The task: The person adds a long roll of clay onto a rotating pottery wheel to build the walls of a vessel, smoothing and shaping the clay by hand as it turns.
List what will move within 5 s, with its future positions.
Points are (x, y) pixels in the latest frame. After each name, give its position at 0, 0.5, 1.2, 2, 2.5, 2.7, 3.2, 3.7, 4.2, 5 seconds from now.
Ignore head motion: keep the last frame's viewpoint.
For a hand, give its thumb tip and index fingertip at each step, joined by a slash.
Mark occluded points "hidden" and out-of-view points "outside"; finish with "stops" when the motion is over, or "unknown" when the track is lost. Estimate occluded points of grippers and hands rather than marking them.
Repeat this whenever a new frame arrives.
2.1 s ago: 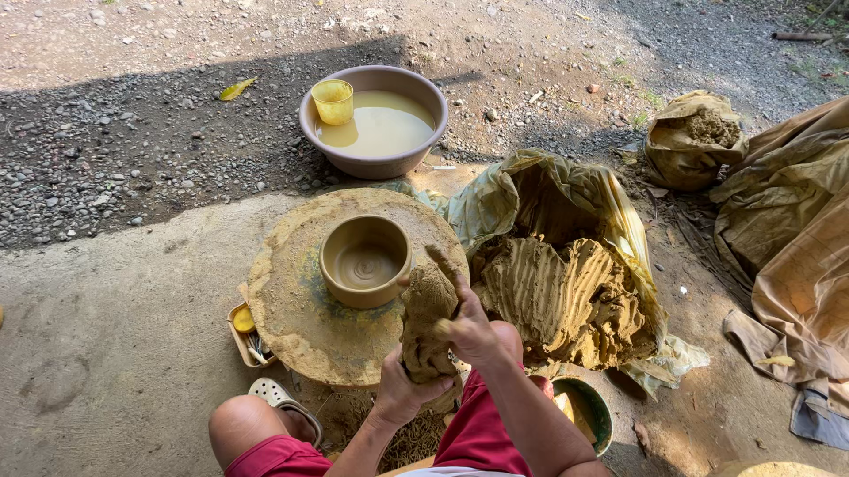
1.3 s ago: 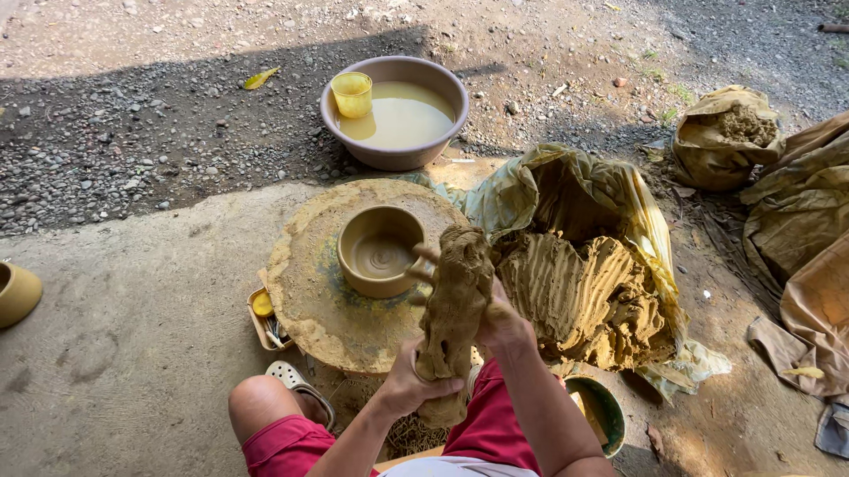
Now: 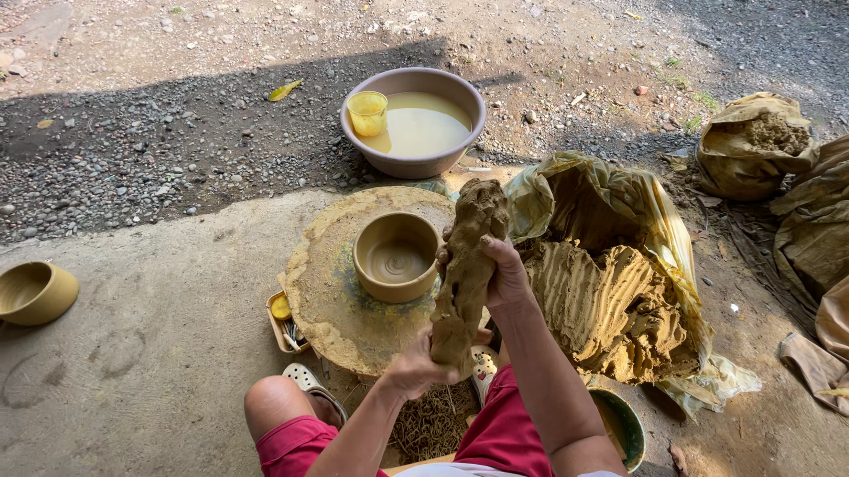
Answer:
long roll of clay: (466, 276) (468, 257) (445, 270) (426, 295) (432, 303) (433, 294) (451, 283) (478, 249) (469, 261) (466, 261)
left hand: (461, 378)/(478, 327) (465, 352)/(418, 278) (458, 324)/(430, 284) (440, 347)/(390, 267) (432, 341)/(430, 260) (465, 335)/(443, 265) (442, 359)/(453, 289) (437, 356)/(434, 284) (392, 310)/(404, 250) (382, 296)/(379, 291)
right hand: (484, 245)/(462, 223) (460, 242)/(493, 204) (452, 297)/(469, 199) (395, 283)/(406, 245) (411, 275)/(412, 239) (408, 268)/(411, 232) (436, 238)/(442, 198) (507, 179)/(528, 163) (517, 216)/(537, 212) (517, 218)/(537, 213)

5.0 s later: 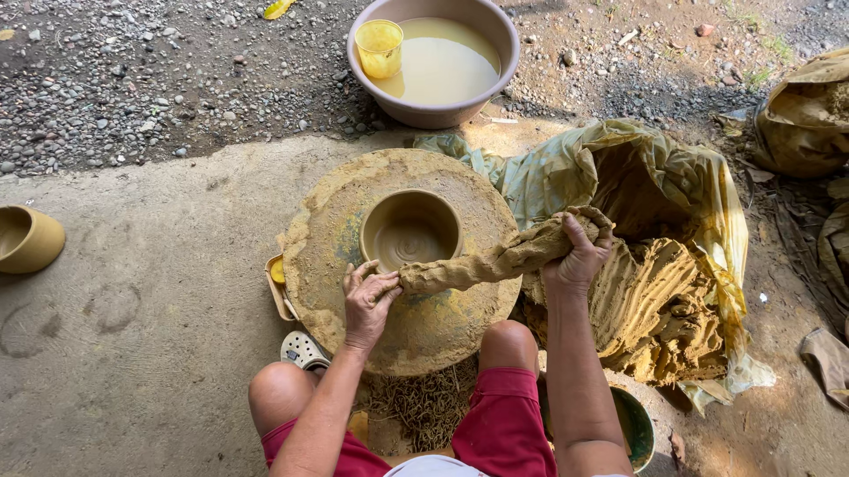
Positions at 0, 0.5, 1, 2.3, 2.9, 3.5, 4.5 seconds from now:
long roll of clay: (501, 261) (496, 257) (499, 245) (490, 214) (494, 215) (484, 239) (462, 248)
left hand: (401, 288)/(398, 283) (403, 308)/(425, 235) (416, 310)/(433, 237) (449, 292)/(447, 209) (432, 265)/(444, 214) (427, 300)/(446, 221) (418, 303)/(439, 223)
right hand: (569, 218)/(593, 213) (556, 204)/(577, 194) (547, 188)/(566, 176) (528, 152)/(545, 142) (537, 158)/(552, 148) (532, 190)/(550, 184) (508, 192)/(525, 186)

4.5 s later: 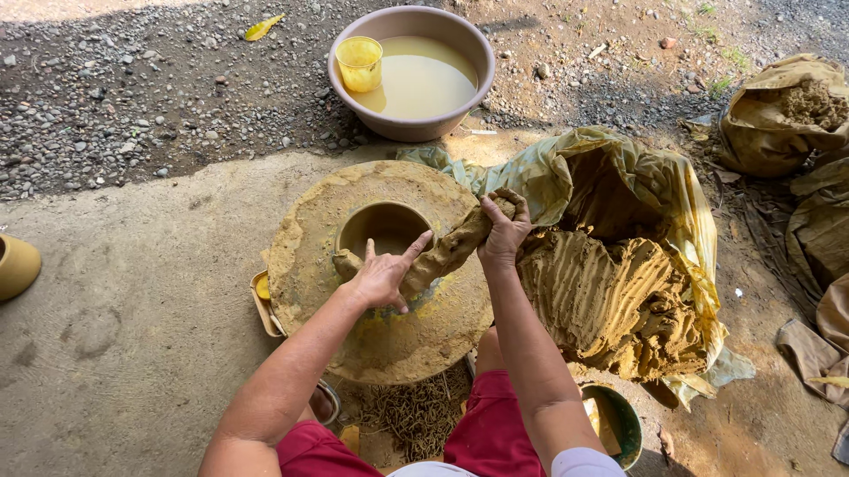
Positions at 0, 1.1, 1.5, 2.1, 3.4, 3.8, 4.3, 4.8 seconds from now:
long roll of clay: (444, 256) (440, 252) (440, 251) (431, 268) (422, 265) (423, 263) (424, 255) (356, 266)
left hand: (404, 313)/(421, 232) (422, 304)/(428, 219) (413, 288)/(424, 226) (407, 318)/(423, 229) (408, 300)/(420, 225) (413, 295)/(420, 218) (428, 292)/(421, 210) (437, 297)/(417, 210)
right hand: (487, 199)/(502, 193) (480, 194)/(493, 190) (477, 192)/(490, 188) (479, 231)/(486, 224) (453, 220)/(458, 212) (451, 213)/(452, 209) (459, 198)/(454, 186) (462, 253)/(487, 236)

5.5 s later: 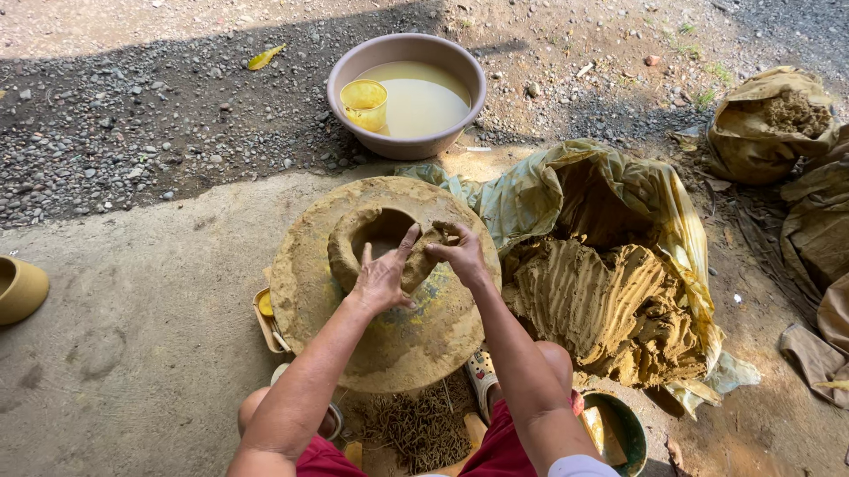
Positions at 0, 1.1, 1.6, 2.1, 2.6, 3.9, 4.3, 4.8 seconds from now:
long roll of clay: (345, 262) (344, 250) (342, 248) (344, 247) (345, 246) stops
left hand: (415, 306)/(411, 220) (418, 303)/(408, 222) (403, 276)/(418, 224) (401, 275)/(419, 226) (412, 300)/(420, 229) (414, 294)/(426, 230) (436, 297)/(437, 224) (446, 296)/(420, 242)
right hand: (429, 247)/(436, 228) (457, 270)/(488, 257) (457, 284)/(491, 275) (476, 261)/(509, 250) (459, 280)/(486, 266) (453, 291)/(485, 277) (450, 299)/(484, 288) (440, 305)/(479, 298)

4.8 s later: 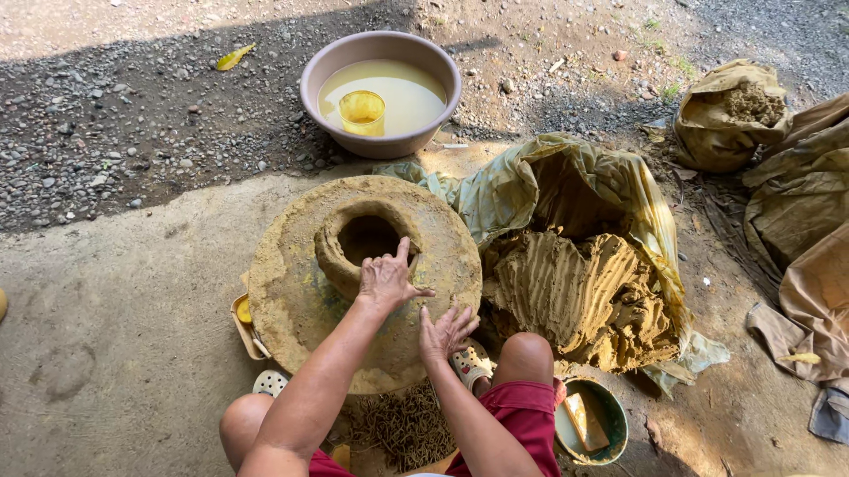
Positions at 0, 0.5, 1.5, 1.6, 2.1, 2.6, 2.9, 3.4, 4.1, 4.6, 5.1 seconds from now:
small lump of clay: hidden hidden (631, 298) (631, 298) (573, 279) (408, 325) (437, 313) (443, 313) (443, 304) (434, 318) (428, 314)
left hand: (427, 297)/(399, 243) (409, 292)/(382, 258) (358, 302)/(326, 252) (359, 298)/(328, 249) (365, 292)/(354, 274) (362, 306)/(394, 290) (404, 331)/(398, 301) (408, 358)/(411, 348) (355, 332)/(332, 292) (415, 324)/(409, 307) (406, 325)/(404, 317)
right hand: (421, 306)/(459, 297) (528, 287)/(564, 267) (608, 304)/(622, 297) (607, 306)/(618, 308) (569, 298)/(588, 270) (419, 361)/(426, 309) (454, 319)/(451, 297) (459, 320)/(461, 299) (465, 296)/(440, 285) (457, 308)/(445, 292) (455, 310)/(430, 297)

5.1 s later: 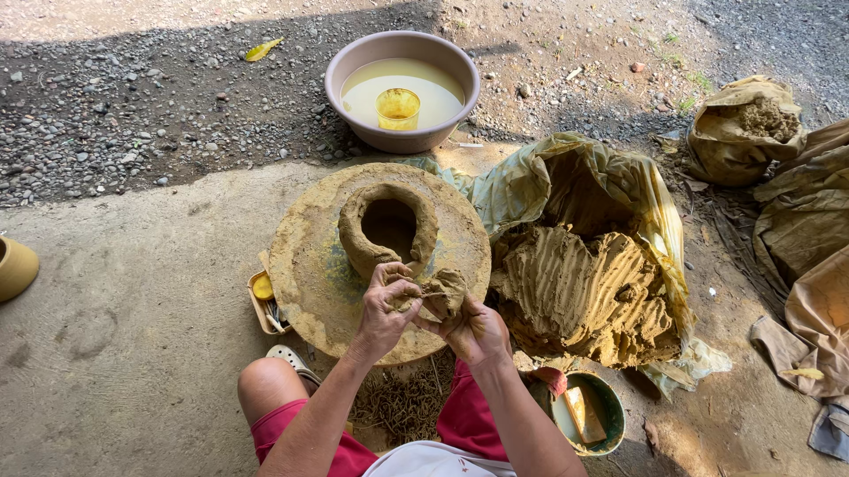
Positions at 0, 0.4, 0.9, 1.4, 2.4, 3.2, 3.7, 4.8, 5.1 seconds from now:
small lump of clay: (443, 294) (488, 280) (505, 283) (506, 283) (423, 299) (418, 272) (403, 269) (414, 254) (412, 256)
left hand: (422, 302)/(421, 295) (388, 296)/(394, 293) (412, 292)/(401, 293) (438, 387)/(459, 370) (431, 290)/(429, 281) (398, 297)/(384, 232) (385, 277)/(383, 252) (420, 256)/(395, 222) (396, 249)/(386, 216)
right hand: (469, 293)/(446, 281) (506, 281)/(487, 261) (528, 281)/(511, 259) (533, 285)/(511, 265) (458, 336)/(435, 293) (429, 285)/(444, 264) (414, 279)/(421, 256) (415, 259)/(414, 244) (414, 261)/(415, 245)

